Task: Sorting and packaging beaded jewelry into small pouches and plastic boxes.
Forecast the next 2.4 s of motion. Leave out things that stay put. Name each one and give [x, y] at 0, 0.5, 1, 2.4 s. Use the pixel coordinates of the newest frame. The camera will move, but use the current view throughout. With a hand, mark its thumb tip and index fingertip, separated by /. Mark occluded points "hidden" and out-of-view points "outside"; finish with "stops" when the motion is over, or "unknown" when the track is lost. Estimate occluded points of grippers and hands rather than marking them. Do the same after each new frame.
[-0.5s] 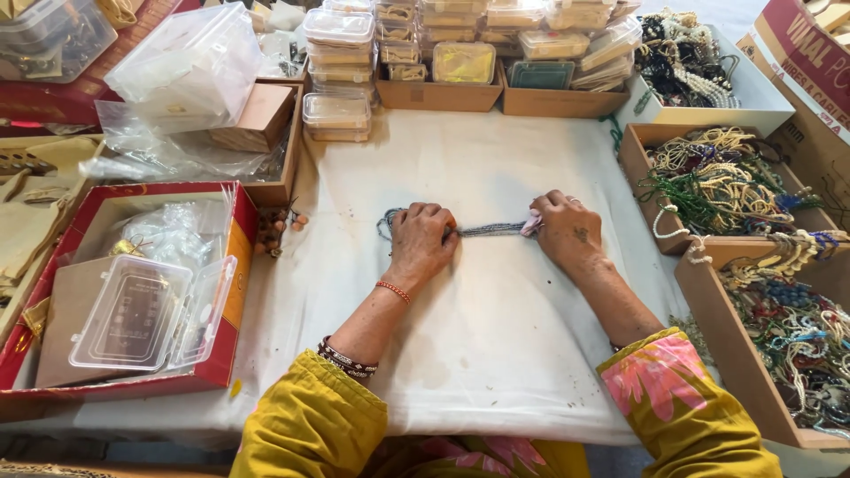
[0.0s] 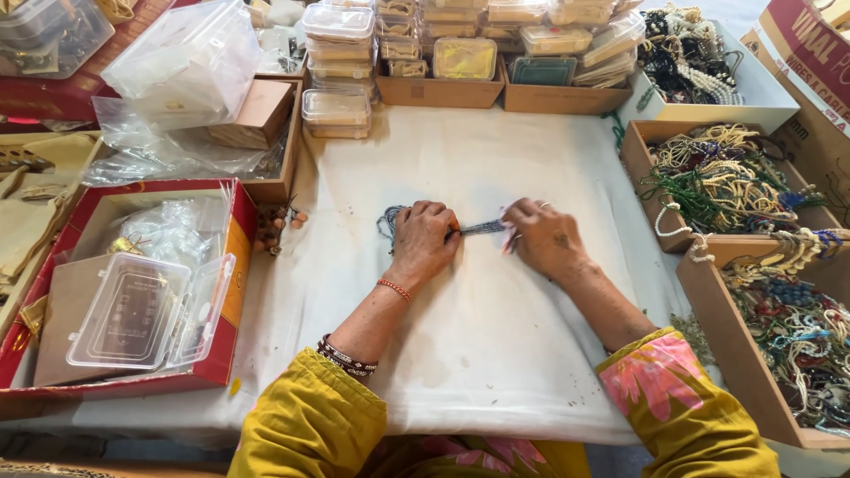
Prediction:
small pink cloth: [510, 234] [485, 246] [520, 226] [523, 224]
right hand: [509, 233]/[506, 217] [497, 243]/[484, 229] [526, 217]/[520, 206] [521, 220]/[522, 206]

